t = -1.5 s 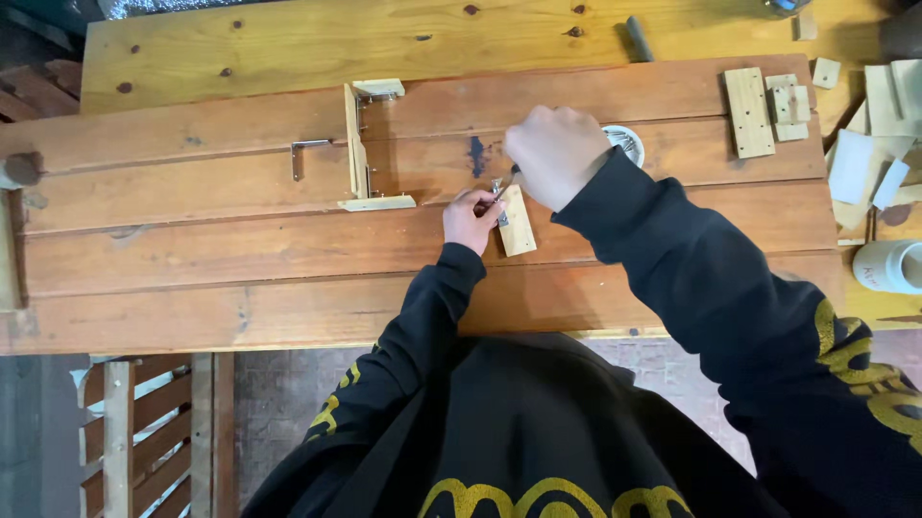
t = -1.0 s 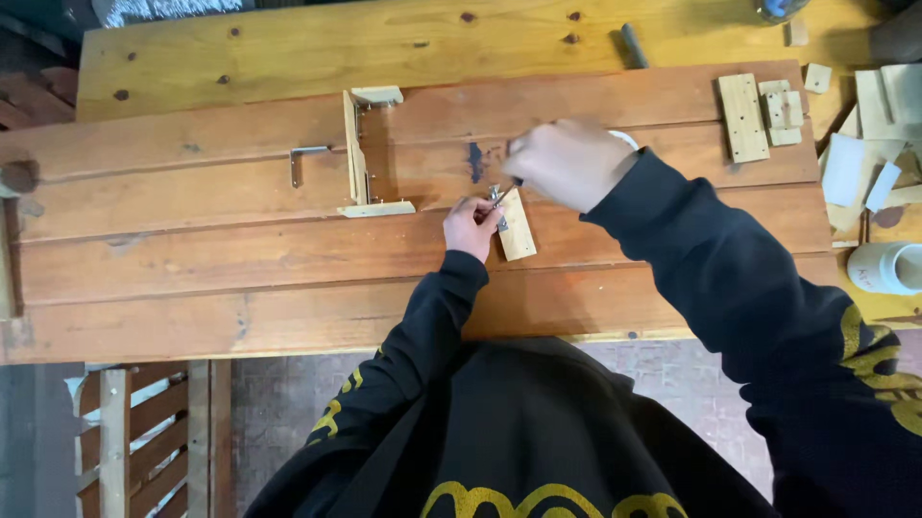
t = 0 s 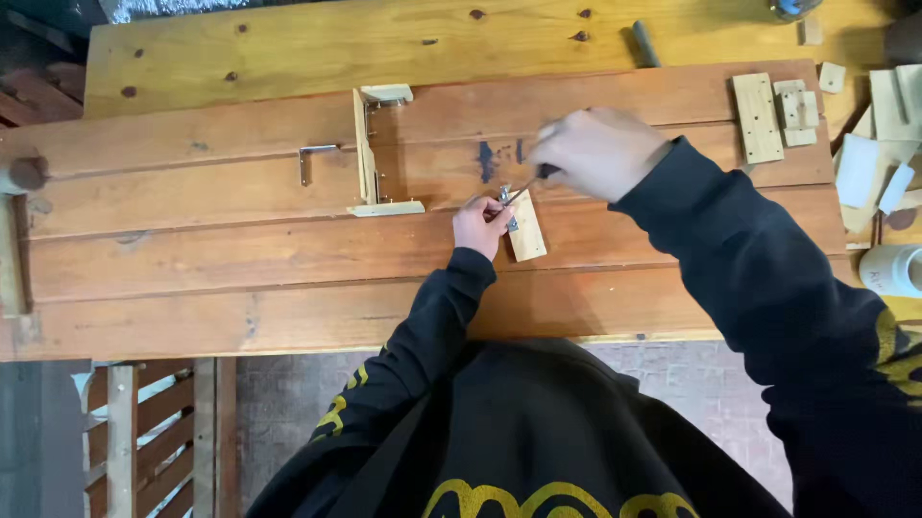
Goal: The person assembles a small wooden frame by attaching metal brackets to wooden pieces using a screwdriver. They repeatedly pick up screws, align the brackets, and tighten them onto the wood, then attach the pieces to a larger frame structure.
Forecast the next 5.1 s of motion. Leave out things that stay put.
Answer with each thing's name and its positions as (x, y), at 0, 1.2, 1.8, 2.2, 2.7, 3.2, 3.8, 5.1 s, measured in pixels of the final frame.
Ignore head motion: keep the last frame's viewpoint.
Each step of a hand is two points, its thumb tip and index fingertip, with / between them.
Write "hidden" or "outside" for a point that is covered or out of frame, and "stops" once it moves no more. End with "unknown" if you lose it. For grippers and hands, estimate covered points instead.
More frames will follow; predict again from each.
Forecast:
screwdriver with black and green handle: (542, 173) (540, 182) (529, 189) (530, 184) (537, 176) (528, 182) (572, 192) (638, 212)
right hand: (551, 179)/(553, 172) (555, 178)/(552, 182) (547, 172)/(554, 192) (558, 164)/(553, 179) (536, 190)/(559, 172) (538, 186)/(550, 179) (560, 202)/(566, 190) (540, 223)/(534, 210)

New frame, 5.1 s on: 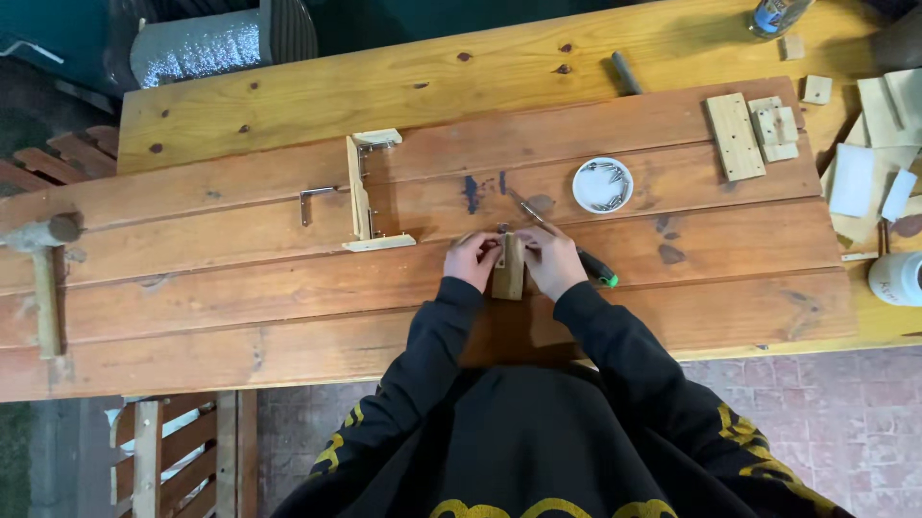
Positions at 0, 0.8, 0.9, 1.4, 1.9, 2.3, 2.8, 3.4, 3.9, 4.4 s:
short wooden piece: (507, 268) (486, 257) (477, 259) (446, 268) (446, 268) (446, 268) (439, 270) (433, 270) (430, 271) (450, 263)
metal L-bracket: (503, 235) (500, 241) (488, 247) (461, 254) (461, 254) (461, 254) (454, 256) (448, 259) (457, 261) (476, 250)
long wooden piece with drilled holes: (735, 137) (735, 137) (735, 137) (735, 137) (724, 138) (579, 244) (518, 261) (508, 258) (497, 263) (497, 263)
left hand: (499, 244)/(500, 235) (488, 283)/(482, 240) (466, 285)/(471, 243) (543, 320)/(533, 309) (671, 276)/(675, 267) (546, 276)/(521, 236) (475, 302)/(468, 288) (430, 295)/(395, 257) (435, 287)/(399, 250) (470, 276)/(455, 263)
right hand: (522, 248)/(515, 237) (500, 265)/(512, 252) (488, 270)/(502, 257) (615, 221)/(621, 214) (705, 177)/(736, 181) (610, 287)/(636, 270) (553, 278)/(557, 260) (465, 262)/(459, 248) (488, 258)/(484, 245) (502, 250)/(499, 242)

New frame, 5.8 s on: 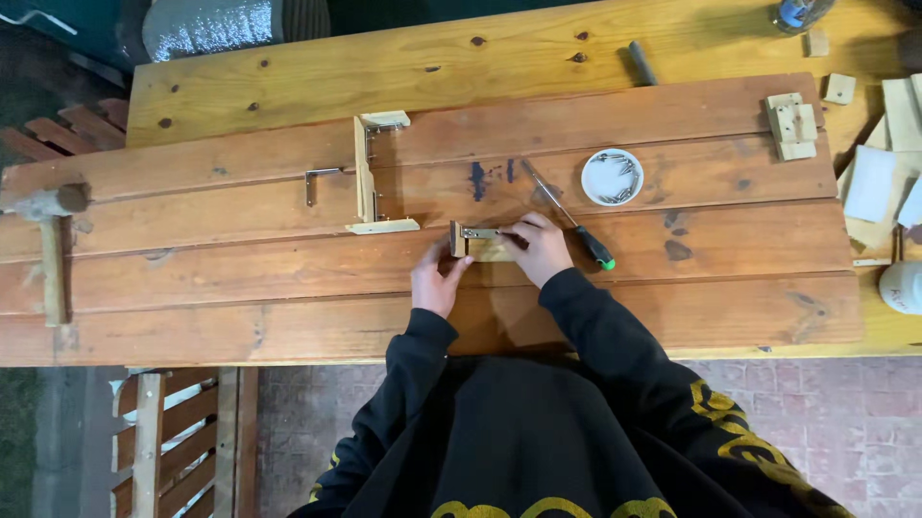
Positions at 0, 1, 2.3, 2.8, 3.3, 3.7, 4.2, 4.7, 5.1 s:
left hand: (474, 255)/(457, 241) (471, 255)/(453, 239) (473, 265)/(444, 266) (513, 261)/(490, 256) (507, 263)/(491, 253) (500, 259)/(489, 232) stops
right hand: (500, 237)/(504, 234) (500, 235)/(502, 233) (500, 234)/(501, 231) (500, 235)/(502, 231) (503, 234)/(503, 229) (540, 211)/(540, 203) (630, 168)/(627, 162) (623, 173)/(623, 172) (535, 223)/(532, 217)

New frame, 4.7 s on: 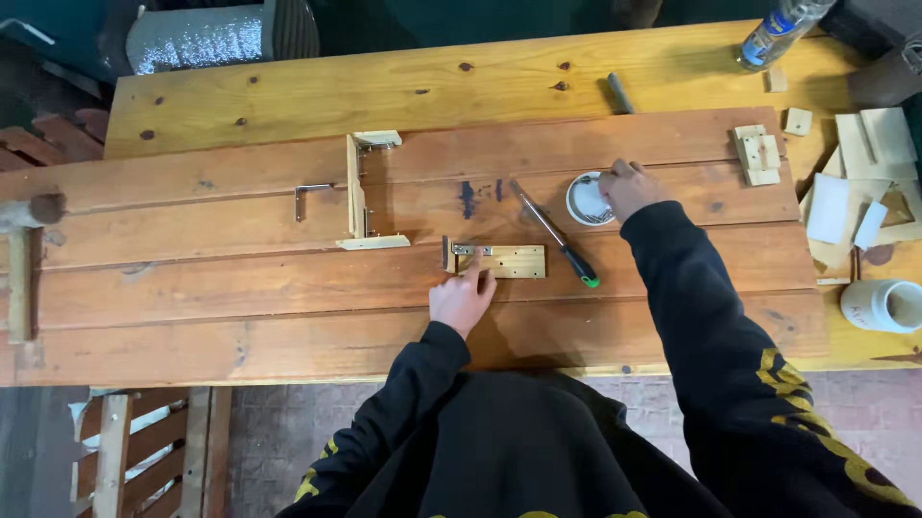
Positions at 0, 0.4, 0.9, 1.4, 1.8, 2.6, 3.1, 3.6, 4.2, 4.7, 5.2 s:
screwdriver with black and green handle: (562, 245) (562, 245) (562, 245) (562, 245) (562, 245) (586, 233) (474, 242) (463, 241) (410, 253) (437, 237) (437, 244)
small metal screw: hidden (522, 250) (485, 255) (483, 248) (485, 248) (483, 250) (483, 252) (482, 252) hidden hidden hidden
left hand: (491, 277)/(481, 251) (491, 279)/(480, 252) (490, 281)/(476, 257) (475, 270)/(478, 245) (480, 256)/(482, 249) stops
right hand: (607, 195)/(607, 195) (526, 242)/(523, 236) (489, 251)/(488, 246) (484, 249)/(491, 245) (487, 252)/(491, 251) (609, 240)/(620, 221) (527, 232)/(535, 214) (523, 230)/(530, 213) (494, 223)/(473, 208) (476, 228)/(484, 201) (476, 225)/(514, 211)

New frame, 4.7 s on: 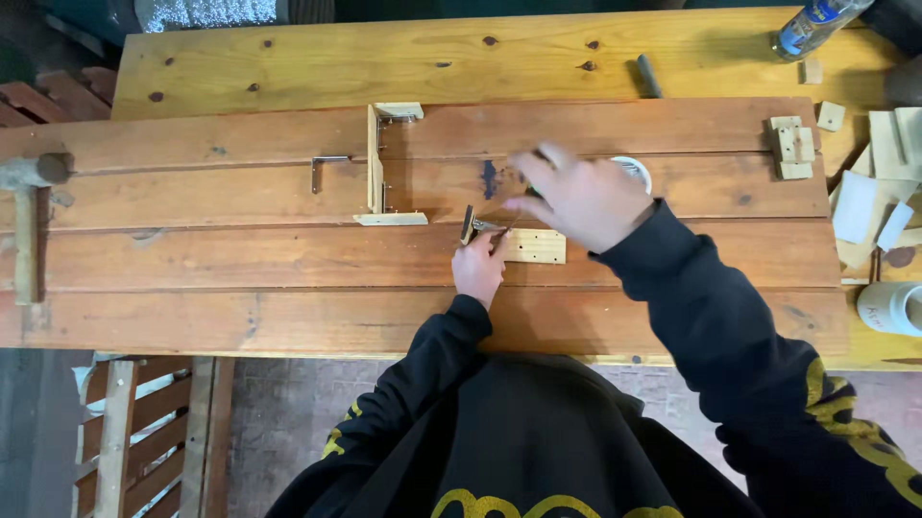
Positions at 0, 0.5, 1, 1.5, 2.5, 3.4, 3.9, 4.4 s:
right hand: (514, 203)/(524, 176) (513, 200)/(554, 188) (508, 195)/(560, 186) (517, 206)/(542, 182) (522, 201)/(535, 181) (490, 200)/(525, 173) (503, 193)/(533, 186) (516, 213)/(527, 192)

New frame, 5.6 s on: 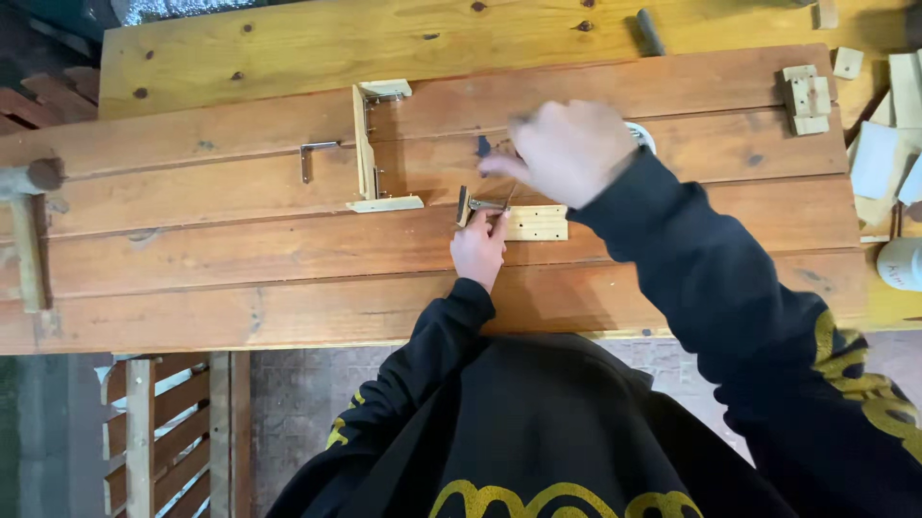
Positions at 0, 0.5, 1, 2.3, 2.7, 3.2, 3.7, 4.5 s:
screwdriver with black and green handle: (514, 184) (519, 185) (664, 196) (631, 230) stops
short wooden piece: (464, 206) (465, 208) (469, 204) (507, 182) (533, 170) (496, 182) stops
metal L-bracket: (484, 206) (484, 206) (489, 204) (519, 197) (519, 198) (513, 198) stops
long wooden piece with drilled holes: (527, 223) (527, 223) (532, 229) (515, 248) stops
small metal screw: hidden hidden hidden hidden hidden hidden (534, 181) (515, 205)
left hand: (506, 214)/(503, 216) (505, 217)/(500, 220) (514, 216)/(509, 211) (524, 233)/(526, 212) (523, 232)/(522, 210) (525, 232)/(519, 210) (522, 232)/(515, 213) (521, 231)/(510, 217)
right hand: (479, 167)/(535, 148) (496, 170)/(545, 166) (653, 206)/(669, 195) (642, 164)/(637, 174) (643, 168)/(642, 174) (563, 155)/(559, 152) (540, 166)/(542, 161) (520, 209)/(520, 203)

